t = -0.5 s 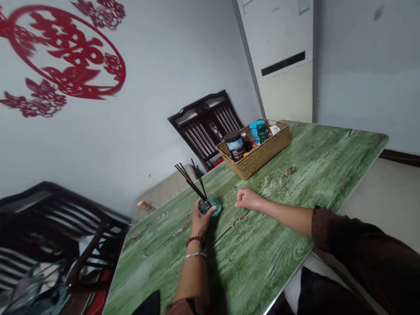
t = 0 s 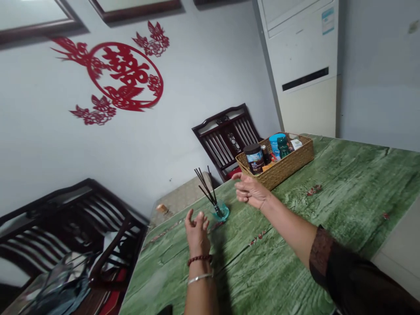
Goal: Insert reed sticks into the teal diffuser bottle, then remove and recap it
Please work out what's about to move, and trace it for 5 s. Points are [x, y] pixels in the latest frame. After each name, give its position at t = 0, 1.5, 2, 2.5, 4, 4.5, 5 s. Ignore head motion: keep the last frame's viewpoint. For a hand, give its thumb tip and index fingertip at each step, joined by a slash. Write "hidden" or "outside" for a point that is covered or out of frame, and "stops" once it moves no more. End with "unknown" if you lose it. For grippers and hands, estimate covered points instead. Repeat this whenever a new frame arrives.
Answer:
teal glass diffuser bottle: [221, 213] [219, 213] [225, 221] [233, 224] [239, 239] stops
bunch of dark reed sticks: [207, 187] [205, 185] [203, 175] [289, 204] [295, 201] stops
left hand: [204, 212]/[196, 210] [222, 210]/[209, 199] [232, 220]/[216, 208] unknown
right hand: [235, 188]/[235, 181] [200, 202]/[204, 187] [196, 178]/[197, 186] [276, 212]/[280, 204] [239, 257]/[237, 227] [239, 254]/[237, 227] [240, 254]/[236, 228]

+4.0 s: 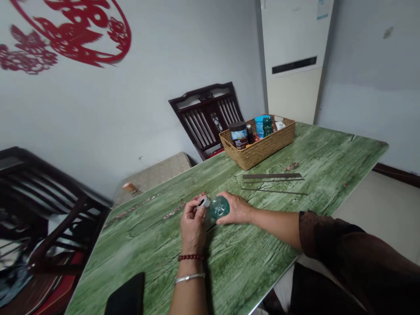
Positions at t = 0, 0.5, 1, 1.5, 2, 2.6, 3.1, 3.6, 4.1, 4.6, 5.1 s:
ring-shaped bottle cap: [203, 202] [212, 200] [213, 201] [215, 200] [215, 200] [215, 201] [215, 201] [206, 201] stops
left hand: [203, 204]/[199, 203] [217, 205]/[208, 198] [219, 204]/[211, 197] [220, 207]/[212, 192] [219, 206]/[205, 189] [220, 206]/[206, 190] [219, 206]/[212, 198] [210, 204]/[204, 198] [166, 236]/[175, 246] [195, 236]/[187, 254] [200, 236]/[187, 256]
right hand: [217, 224]/[216, 198] [217, 221]/[216, 198] [218, 221]/[215, 199] [216, 223]/[216, 199] [216, 223]/[215, 199] [215, 225]/[215, 200] [216, 224]/[215, 200] [216, 219]/[213, 198] [222, 186]/[233, 193] [227, 208]/[244, 208] [226, 213]/[244, 211]

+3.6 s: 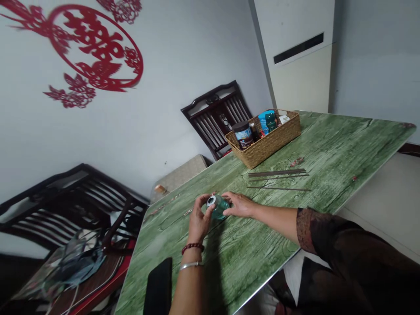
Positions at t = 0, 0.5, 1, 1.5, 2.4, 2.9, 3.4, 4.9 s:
ring-shaped bottle cap: [211, 201] [210, 203] [210, 203] [210, 203] [208, 205] [208, 204] [211, 203] [194, 223]
left hand: [215, 204]/[211, 198] [179, 231]/[189, 239] [203, 232]/[199, 246] [208, 231]/[199, 247] [212, 205]/[208, 193] [215, 205]/[204, 196] [190, 209]/[194, 198] [202, 223]/[197, 217]
right hand: [223, 216]/[220, 198] [224, 187]/[236, 192] [229, 207]/[246, 206] [229, 212]/[247, 209] [216, 222]/[212, 195] [218, 220]/[214, 199] stops

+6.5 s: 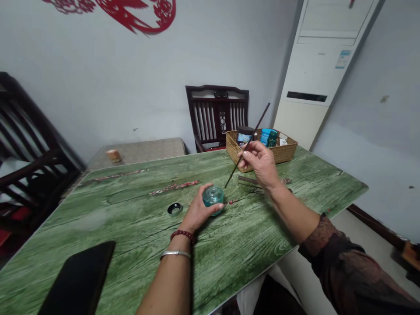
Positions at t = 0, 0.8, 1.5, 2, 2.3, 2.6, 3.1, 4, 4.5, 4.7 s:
dark reed stick: [247, 145] [214, 167] stops
dark reed stick: hidden hidden hidden [249, 147] [226, 158] [215, 166] stops
dark reed stick: hidden hidden hidden hidden hidden hidden hidden [262, 177] [243, 149] [232, 153]
right hand: [242, 153]/[243, 149] [250, 175]/[248, 175] [264, 187]/[262, 188] [244, 151]/[245, 149] [220, 161]/[223, 160] [230, 170]/[228, 167] [265, 185]/[262, 183] [261, 179]/[258, 178] [236, 153]/[239, 152] [227, 154]/[231, 154]

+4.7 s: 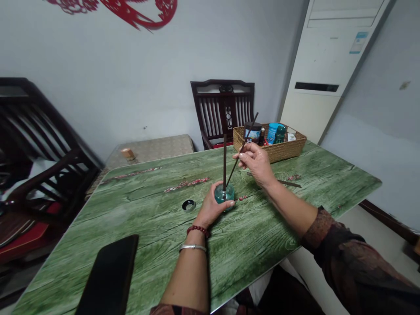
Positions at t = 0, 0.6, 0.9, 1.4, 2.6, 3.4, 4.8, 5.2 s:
dark reed stick: [241, 151] [220, 161] hidden hidden hidden hidden hidden hidden
dark reed stick: hidden hidden hidden hidden [235, 153] [236, 168] hidden hidden
dark reed stick: hidden hidden hidden hidden hidden hidden [219, 163] [214, 169]
right hand: [238, 154]/[241, 153] [270, 175]/[265, 173] [274, 181]/[268, 179] [274, 183]/[270, 181] [231, 158]/[235, 160] [273, 182]/[271, 181] [222, 159]/[223, 158] [247, 165]/[244, 165]

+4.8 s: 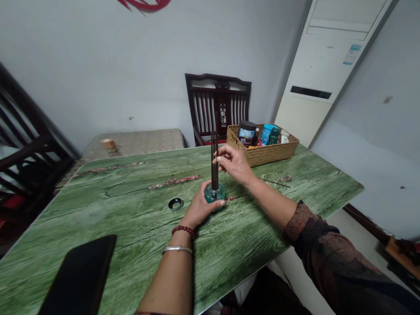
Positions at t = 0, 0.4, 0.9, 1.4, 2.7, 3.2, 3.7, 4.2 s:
teal glass diffuser bottle: [215, 195] [215, 194] [215, 195] [215, 195] [214, 196] [217, 196] [206, 166] [206, 164]
bunch of dark reed sticks: hidden hidden hidden hidden [211, 161] [209, 159] [202, 136] [203, 135]
dark reed stick: [213, 162] [206, 168] [206, 168] [206, 168] [206, 168] [211, 167] [194, 140] [192, 138]
dark reed stick: hidden hidden [261, 178] [258, 154] hidden hidden hidden hidden
left hand: [225, 201]/[215, 182] [224, 200]/[214, 183] [224, 200]/[215, 185] [224, 201]/[215, 185] [223, 202]/[213, 184] [222, 196]/[211, 183] [213, 168]/[204, 160] [197, 170]/[188, 163]
right hand: [215, 158]/[216, 156] [240, 166]/[237, 165] [267, 179]/[266, 180] [257, 161]/[256, 160] [235, 185]/[233, 184] [234, 188]/[231, 186] [233, 188]/[229, 187] [233, 188]/[235, 187]

